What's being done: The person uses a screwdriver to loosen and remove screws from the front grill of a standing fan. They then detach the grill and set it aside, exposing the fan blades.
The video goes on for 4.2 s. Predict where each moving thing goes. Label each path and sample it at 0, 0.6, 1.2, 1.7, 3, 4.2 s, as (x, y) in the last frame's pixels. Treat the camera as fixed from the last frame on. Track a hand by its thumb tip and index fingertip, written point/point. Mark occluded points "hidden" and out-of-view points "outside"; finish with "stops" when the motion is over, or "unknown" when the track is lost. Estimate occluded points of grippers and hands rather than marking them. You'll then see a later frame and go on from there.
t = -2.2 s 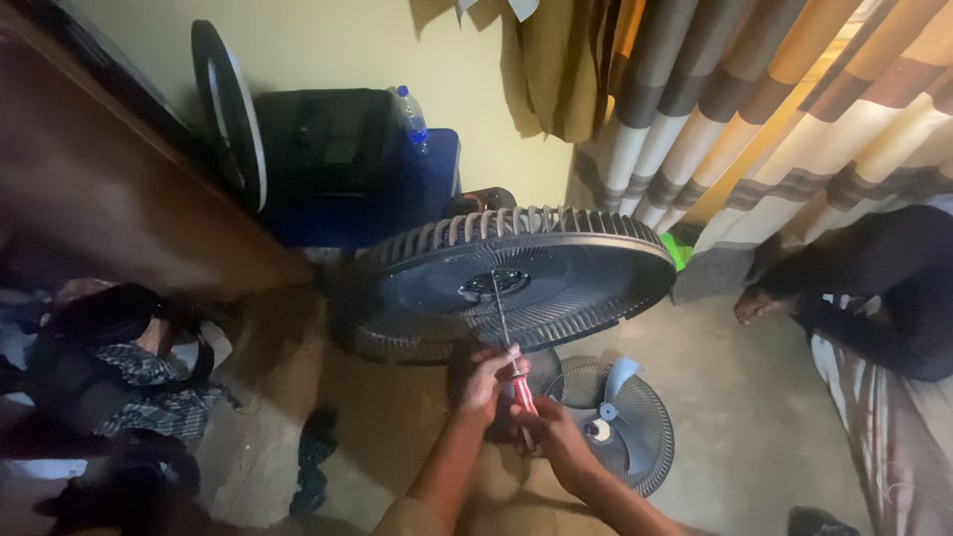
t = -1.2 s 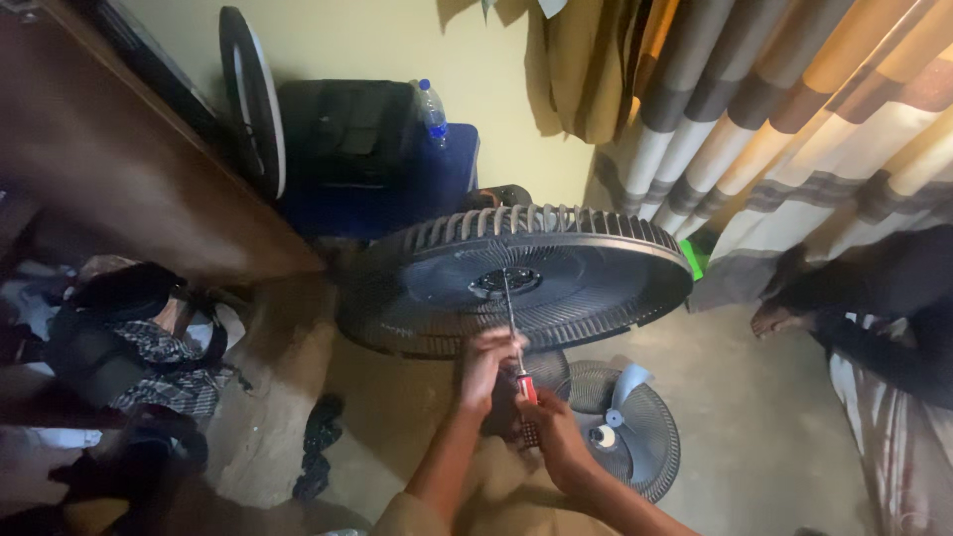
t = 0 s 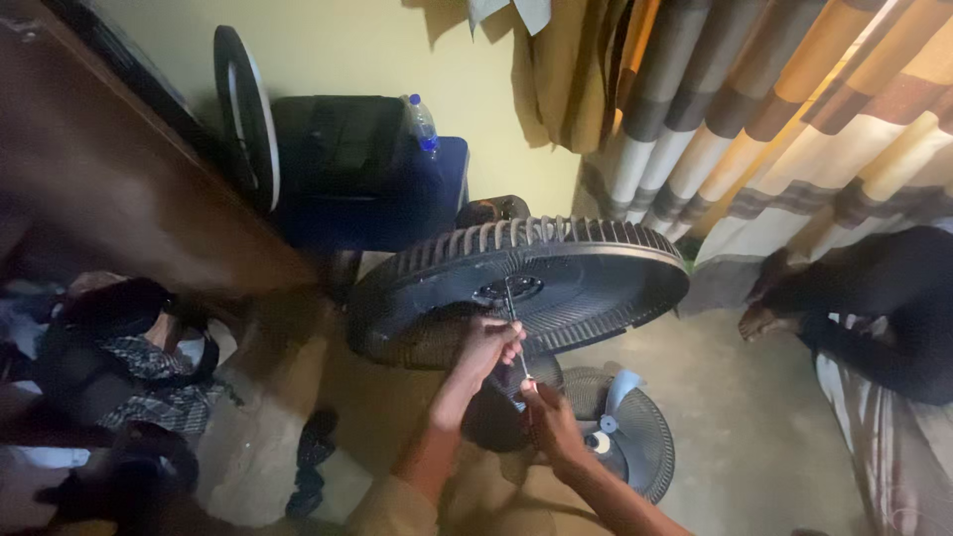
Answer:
red and white handled screwdriver: (529, 383) (523, 391) (529, 412) (535, 506) (530, 452) (472, 456)
left hand: (516, 326)/(521, 339) (511, 326)/(516, 339) (507, 320)/(510, 337) (530, 489)/(547, 495) (538, 447)/(546, 450) (470, 437)/(485, 439)
right hand: (527, 387)/(518, 402) (531, 385)/(524, 408) (528, 423)/(521, 436) outside/(521, 513) (575, 451)/(572, 461) (624, 391)/(634, 367)

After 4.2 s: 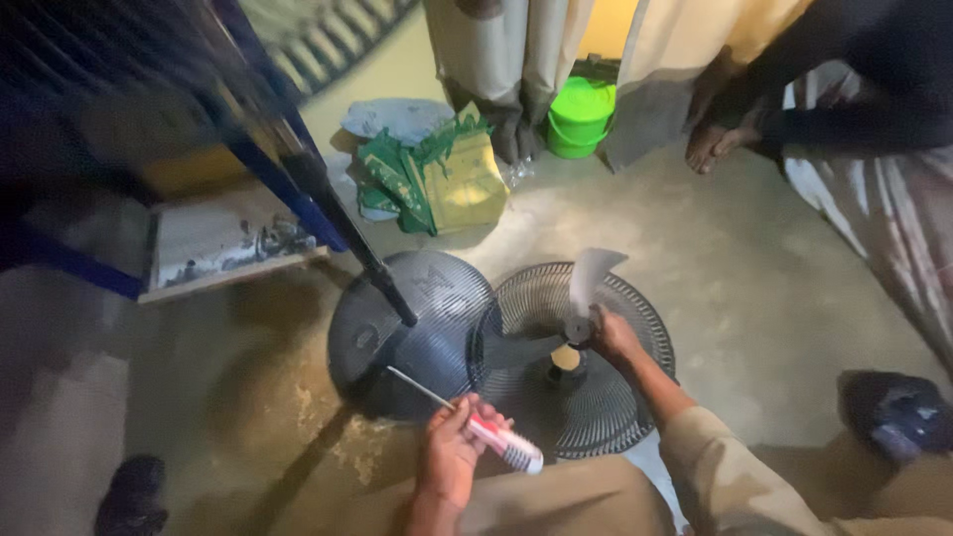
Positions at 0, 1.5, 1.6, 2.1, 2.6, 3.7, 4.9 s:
red and white handled screwdriver: (466, 418) (389, 473) (384, 464) (346, 429) (331, 410) (307, 321) (312, 332)
gray plastic fan blade: (579, 329) (496, 393) (484, 378) (447, 332) (431, 317) (393, 295) (387, 300)
left hand: (459, 402)/(474, 401) (401, 440)/(411, 453) (393, 434)/(410, 455) (362, 395)/(376, 412) (350, 377)/(360, 386) (333, 324)/(299, 326) (313, 329)/(304, 305)
right hand: (587, 327)/(589, 304) (569, 397)/(552, 370) (552, 389)/(542, 358) (494, 345)/(502, 315) (483, 331)/(491, 301) (473, 312)/(481, 282) (489, 326)/(492, 299)

